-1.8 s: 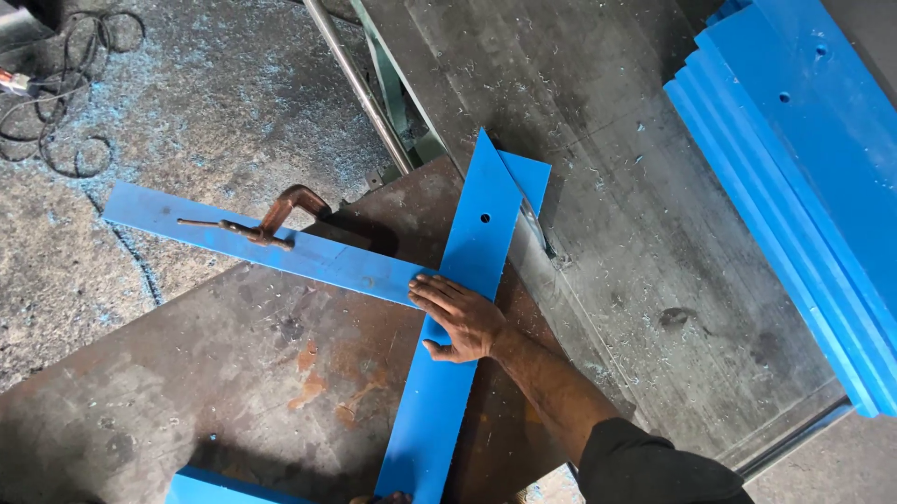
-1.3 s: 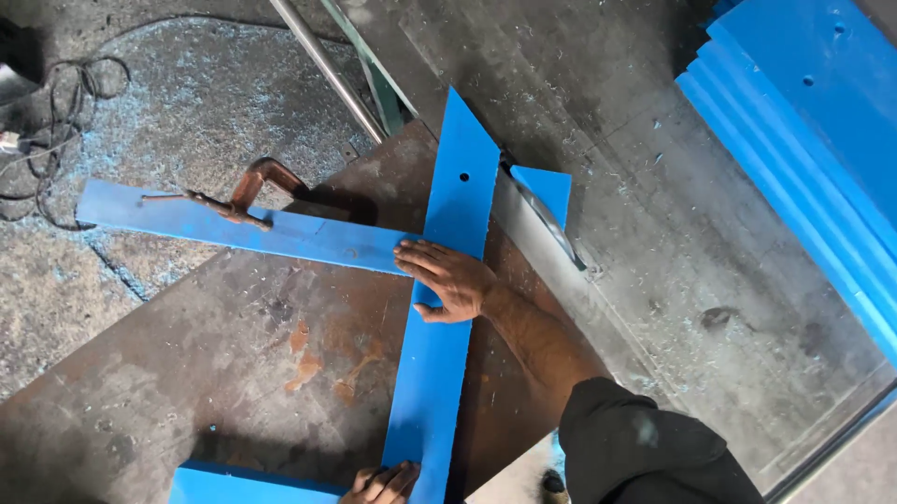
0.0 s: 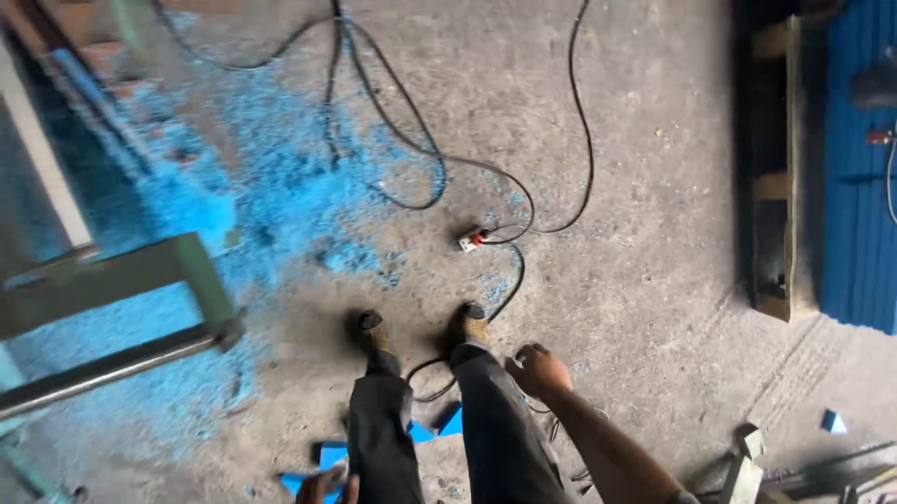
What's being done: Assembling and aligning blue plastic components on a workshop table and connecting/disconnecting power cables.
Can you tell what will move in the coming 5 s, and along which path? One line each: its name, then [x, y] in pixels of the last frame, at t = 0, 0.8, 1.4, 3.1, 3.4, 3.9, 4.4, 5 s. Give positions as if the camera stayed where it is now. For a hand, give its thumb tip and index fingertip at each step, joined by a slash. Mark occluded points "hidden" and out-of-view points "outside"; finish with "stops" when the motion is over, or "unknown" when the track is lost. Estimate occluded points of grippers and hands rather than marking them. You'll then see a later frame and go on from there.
right hand: [508, 359]/[520, 356] [486, 256]/[477, 242] [498, 268]/[492, 262] [257, 482]/[255, 456] outside outside outside outside

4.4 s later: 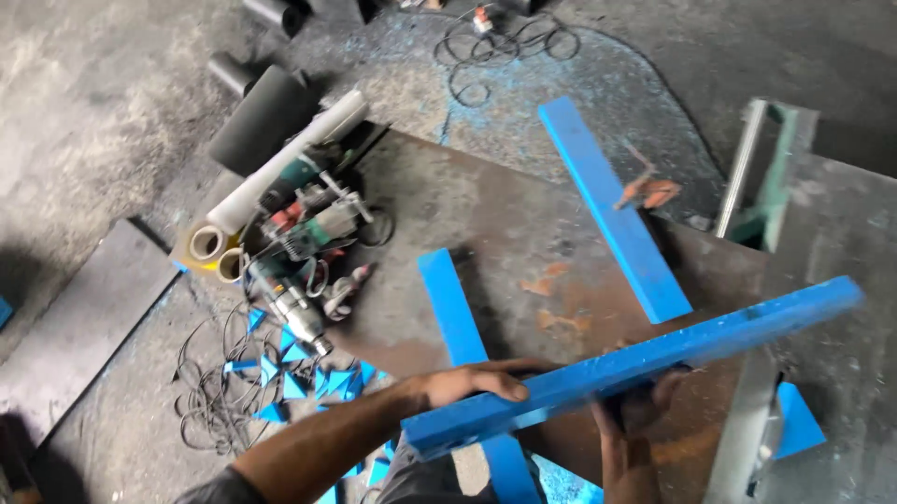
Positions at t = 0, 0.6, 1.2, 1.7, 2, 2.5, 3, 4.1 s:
blue plastic plank with angled end: [631, 367] [389, 283] [407, 249] [400, 245] [401, 243] [395, 261] [387, 255] [387, 255]
left hand: [516, 401]/[552, 374] [300, 401]/[327, 397] [363, 357]/[370, 359] [363, 353]/[368, 363] [360, 353]/[362, 361] [351, 371]/[356, 375] [376, 360]/[376, 363] [588, 468]/[582, 444]
right hand: [638, 363]/[607, 346] [392, 266]/[411, 262] [400, 282]/[410, 286] [374, 302]/[390, 298] [379, 309]/[411, 295] [347, 355]/[357, 354] outside/[563, 497] [825, 408]/[819, 395]

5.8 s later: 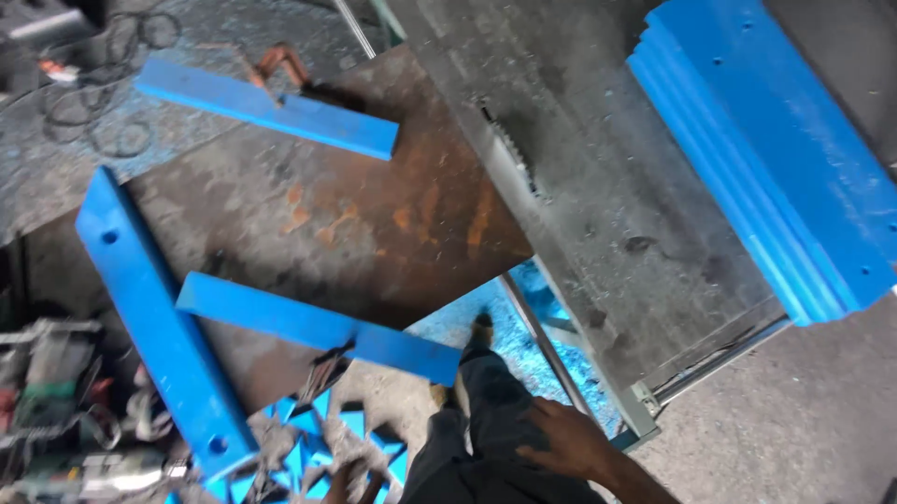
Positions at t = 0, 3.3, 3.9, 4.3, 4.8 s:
blue plastic plank with square ends: hidden [631, 320] [544, 306] [520, 304] [510, 309]
left hand: [388, 461]/[383, 447] outside outside outside [458, 471]/[444, 449]
right hand: [524, 457]/[524, 421] [624, 480]/[695, 467] [491, 460]/[558, 443] [456, 457]/[523, 441] [478, 444]/[519, 431]

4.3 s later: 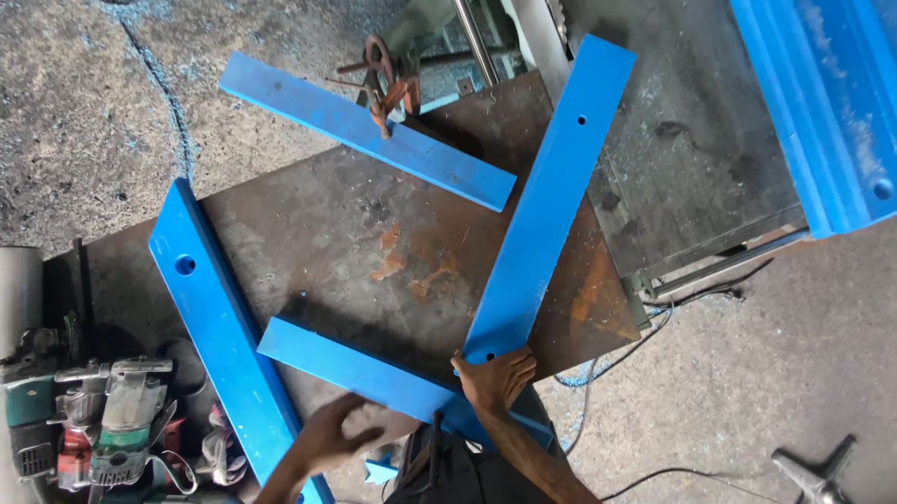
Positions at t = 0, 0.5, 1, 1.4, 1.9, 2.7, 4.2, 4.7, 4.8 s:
blue plastic plank with square ends: [547, 217] [538, 220] [536, 220] [531, 231] [528, 232] stops
left hand: [387, 435]/[389, 405] [462, 367]/[448, 347] [465, 355]/[435, 343] [457, 364]/[429, 347] [454, 364]/[430, 350] [450, 373]/[431, 360] [449, 380]/[460, 359] [423, 424]/[468, 371] [421, 433]/[464, 374]
right hand: [459, 357]/[527, 350] [482, 348]/[522, 342] [488, 343]/[515, 336] [480, 352]/[506, 341] [479, 355]/[504, 344] [484, 362]/[508, 354] [531, 252]/[547, 230] [540, 247]/[555, 230] [539, 237]/[559, 217]

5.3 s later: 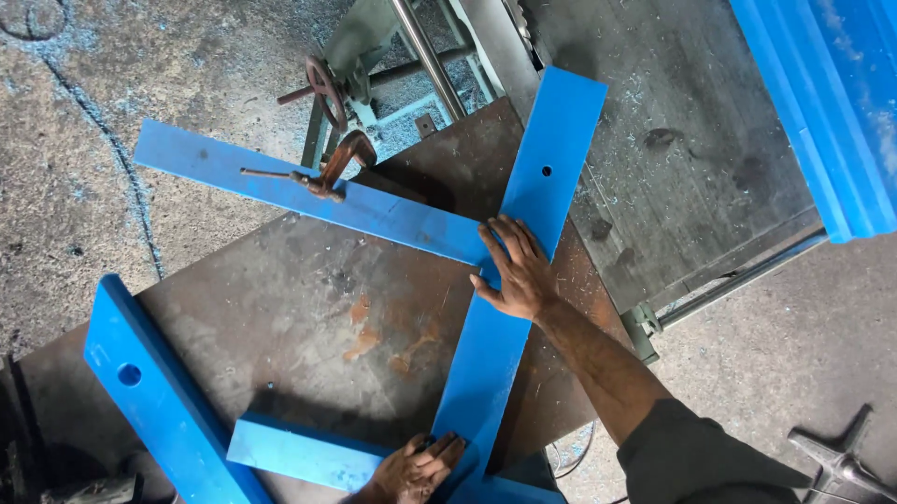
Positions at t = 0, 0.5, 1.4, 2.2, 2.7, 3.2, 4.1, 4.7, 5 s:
blue plastic plank with square ends: [512, 287] [509, 289] [513, 279] [497, 307] stops
red power plug with cable: hidden hidden hidden [533, 449] [533, 449] [536, 442] [547, 430] [541, 426] [540, 423]
rusty sliding saw table with clamped guides: [329, 350] [325, 352] [334, 371] stops
left hand: [443, 485]/[458, 452] [449, 473]/[457, 457] outside/[458, 447] unknown
right hand: [474, 273]/[484, 226] [474, 276]/[482, 230] [544, 263]/[569, 241] outside [532, 482]/[538, 480] [533, 448]/[542, 445] [546, 427]/[549, 437] [541, 424]/[543, 434] [535, 427]/[540, 434]

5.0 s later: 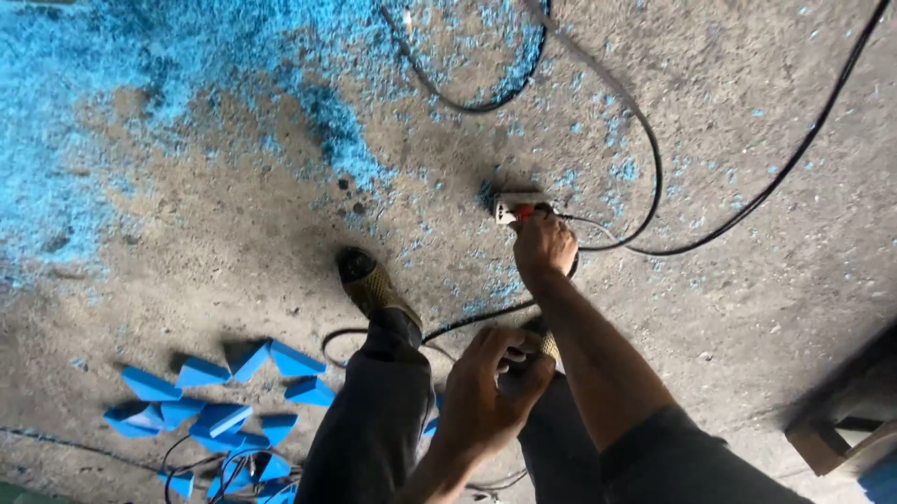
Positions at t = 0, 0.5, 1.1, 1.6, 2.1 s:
left hand: [546, 369]/[531, 353] outside unknown
right hand: [512, 230]/[536, 229] [576, 412]/[595, 392] outside unknown

